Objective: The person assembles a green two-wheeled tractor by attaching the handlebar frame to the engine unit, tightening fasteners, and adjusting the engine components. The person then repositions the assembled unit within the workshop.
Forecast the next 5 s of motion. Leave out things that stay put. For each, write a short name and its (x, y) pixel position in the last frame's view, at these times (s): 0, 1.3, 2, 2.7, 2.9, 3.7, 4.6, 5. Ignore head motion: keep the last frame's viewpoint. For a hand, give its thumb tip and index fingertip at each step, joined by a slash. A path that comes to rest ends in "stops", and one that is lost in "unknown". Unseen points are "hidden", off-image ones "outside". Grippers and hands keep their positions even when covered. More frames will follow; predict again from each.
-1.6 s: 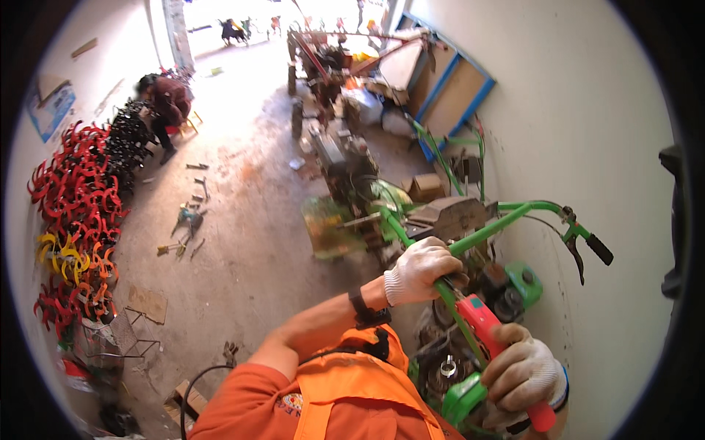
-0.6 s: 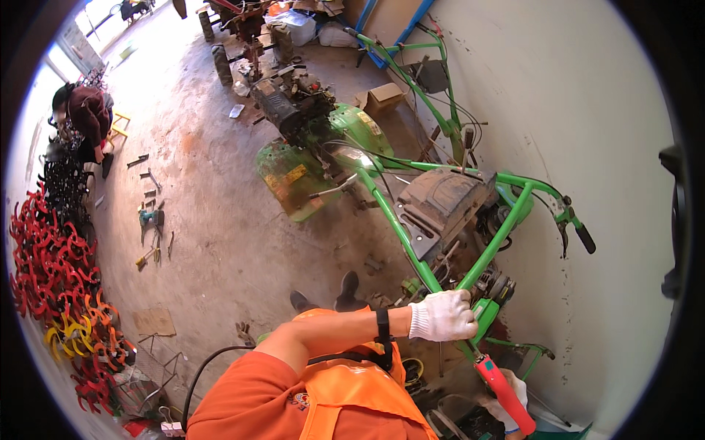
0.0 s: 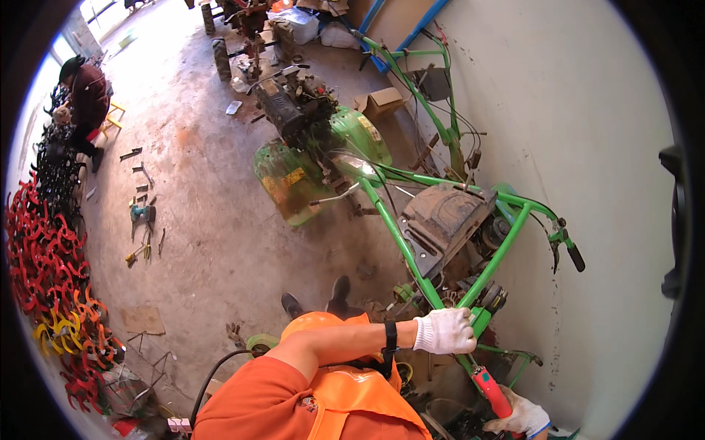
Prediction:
green two-wheeled tractor with red handlebar lever: (355, 170) (360, 170) (335, 144) (339, 175) (332, 164) (302, 171) (273, 236) (252, 229)
left hand: (459, 345)/(464, 339) (445, 363)/(445, 355) (378, 317)/(378, 313) (341, 304)/(348, 300) (340, 312)/(345, 307) (343, 373)/(352, 357) (231, 384)/(221, 380) (183, 369)/(178, 359)
right hand: (496, 411)/(502, 389) (466, 409)/(476, 394) (398, 396)/(408, 383) (367, 391)/(376, 356) (360, 379)/(358, 365) (341, 373)/(341, 372) (401, 360)/(431, 351) (399, 376)/(404, 375)

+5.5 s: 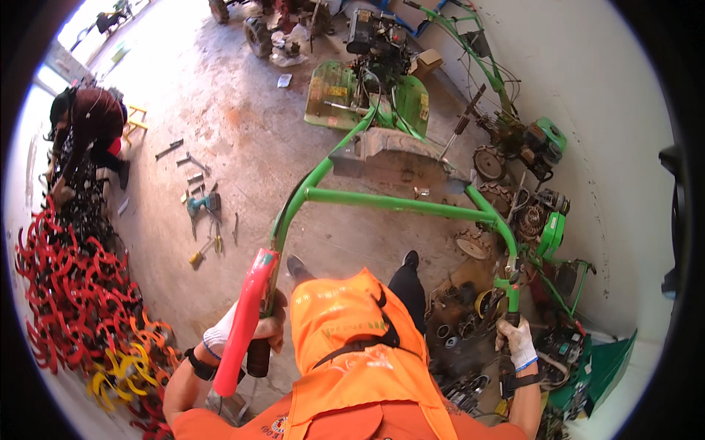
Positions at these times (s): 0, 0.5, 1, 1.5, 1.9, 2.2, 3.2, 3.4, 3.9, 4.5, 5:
green two-wheeled tractor with red handlebar lever: (378, 110) (354, 145) (292, 186) (236, 222) (237, 270) (229, 276) (274, 306) (278, 312) (282, 320) (296, 305) (336, 292)
left hand: (284, 326)/(283, 305) (170, 296)/(179, 269) (128, 252)/(139, 238) (112, 275)/(113, 272) (97, 318)/(99, 312) (97, 337)/(98, 331) (149, 420)/(146, 415) (171, 430)/(169, 426) (173, 434)/(171, 431) outside outside
right hand: (502, 320)/(503, 323) (404, 373)/(406, 382) (298, 382)/(299, 388) (244, 403)/(248, 404) (225, 430)/(231, 428) outside/(230, 439) outside outside outside outside outside/(451, 432)

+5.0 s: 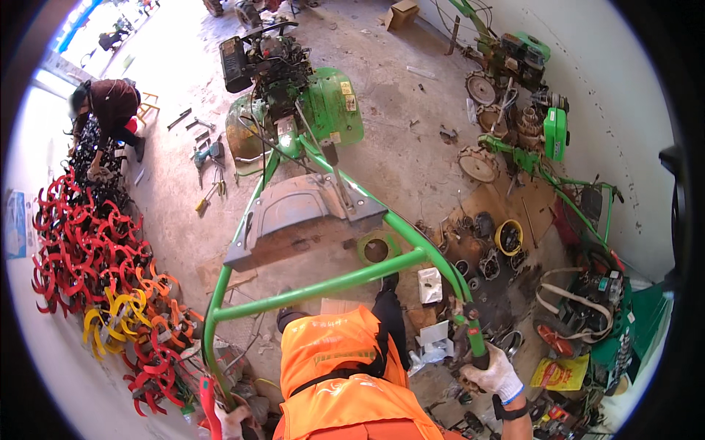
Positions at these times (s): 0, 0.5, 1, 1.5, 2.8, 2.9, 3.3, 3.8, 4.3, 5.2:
green two-wheeled tractor with red handlebar lever: (289, 141) (277, 129) (278, 92) (273, 81) (321, 104) (322, 104) (321, 97) (319, 97) (299, 97) (240, 117)
left hand: (239, 405)/(235, 402) (241, 396)/(236, 386) (260, 332)/(246, 311) (290, 285)/(287, 288) (436, 306)/(432, 311) (445, 303)/(444, 305) (462, 278)/(466, 273) (437, 304)/(436, 294) (334, 319)/(336, 310) (336, 316)/(340, 302)
right hand: (459, 374)/(465, 363) (467, 353)/(478, 342) (464, 261)/(469, 248) (460, 205)/(471, 194) (467, 253)/(463, 240) (435, 281)/(425, 269) (433, 280)/(436, 263) (431, 285)/(430, 260) (432, 281)/(426, 263) (394, 158)/(381, 175)

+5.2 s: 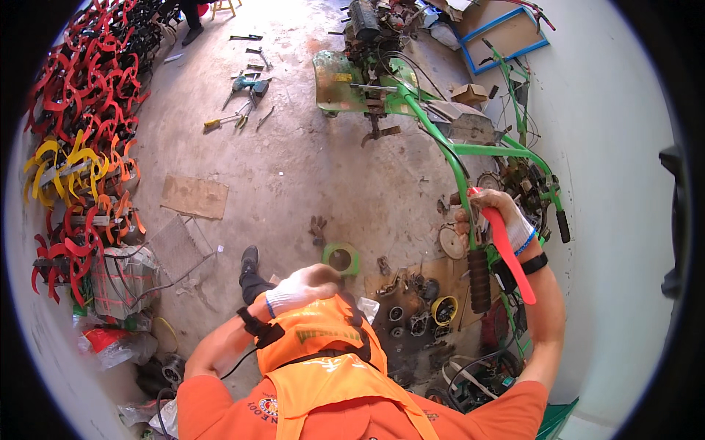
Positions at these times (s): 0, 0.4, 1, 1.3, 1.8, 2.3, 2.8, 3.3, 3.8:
green two-wheeled tractor with red handlebar lever: (394, 88) (401, 91) (399, 91) (399, 88) (396, 100) (385, 114) (383, 113) (392, 114) (390, 115)
left hand: (336, 289)/(339, 280) (469, 301)/(468, 280) (468, 298)/(470, 285) (364, 271)/(363, 273) (296, 266)/(300, 269) (285, 273)/(285, 274) (299, 279)/(297, 280) (292, 276)/(291, 275) (258, 293)/(266, 290)
right hand: (477, 193)/(458, 198) (473, 197)/(451, 207) (467, 248)/(463, 229) (457, 256)/(471, 218) (423, 288)/(436, 277) (376, 306)/(381, 300) (367, 309)/(371, 300) (395, 307)/(400, 300) (379, 315)/(386, 307)

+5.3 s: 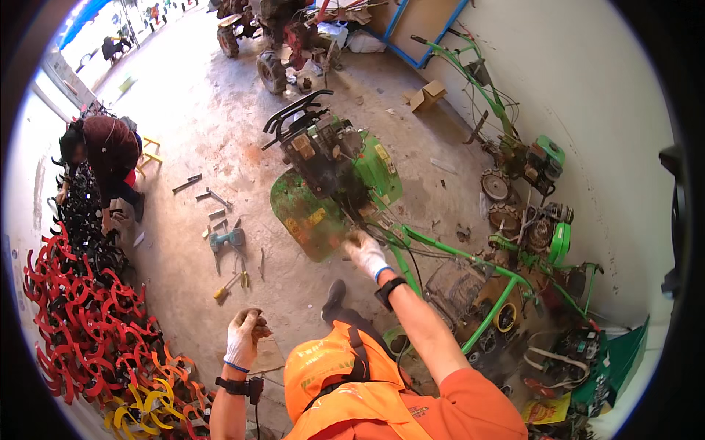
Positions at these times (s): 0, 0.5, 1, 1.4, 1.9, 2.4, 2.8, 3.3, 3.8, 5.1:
left hand: (253, 312)/(260, 312) (258, 213)/(264, 217) (293, 168)/(290, 164) (295, 174)/(293, 172) (290, 173)/(289, 168) (283, 171)/(282, 165) (331, 149)/(333, 138) (327, 145)/(321, 143) (326, 143)/(320, 139) (324, 139)/(315, 135)
right hand: (346, 244)/(350, 236) (366, 175)/(373, 171) (383, 180)/(388, 185) (379, 177)/(385, 186) (346, 170)/(374, 155) (339, 164)/(366, 151) (360, 216)/(376, 209) (350, 225)/(358, 222) (358, 229)/(366, 227) (364, 244)/(365, 252)

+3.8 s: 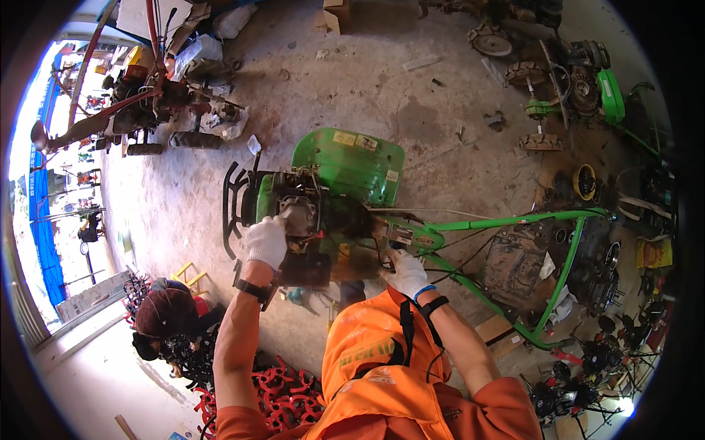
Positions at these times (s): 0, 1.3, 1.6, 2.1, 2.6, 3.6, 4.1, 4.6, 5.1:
left hand: (282, 227)/(275, 227) (277, 223)/(267, 226) (280, 228)/(271, 223) (318, 368)/(321, 370) (354, 354)/(359, 358) (317, 285)/(318, 280) (305, 324)/(314, 320) (318, 309)/(326, 308) (327, 307)/(334, 307)
right hand: (381, 271)/(388, 254) (396, 277)/(403, 278) (419, 277)/(424, 264) (466, 328)/(471, 322) (445, 281)/(449, 273) (374, 292)/(373, 278) (419, 291)/(428, 274) (464, 310)/(478, 303) (514, 270)/(541, 265)

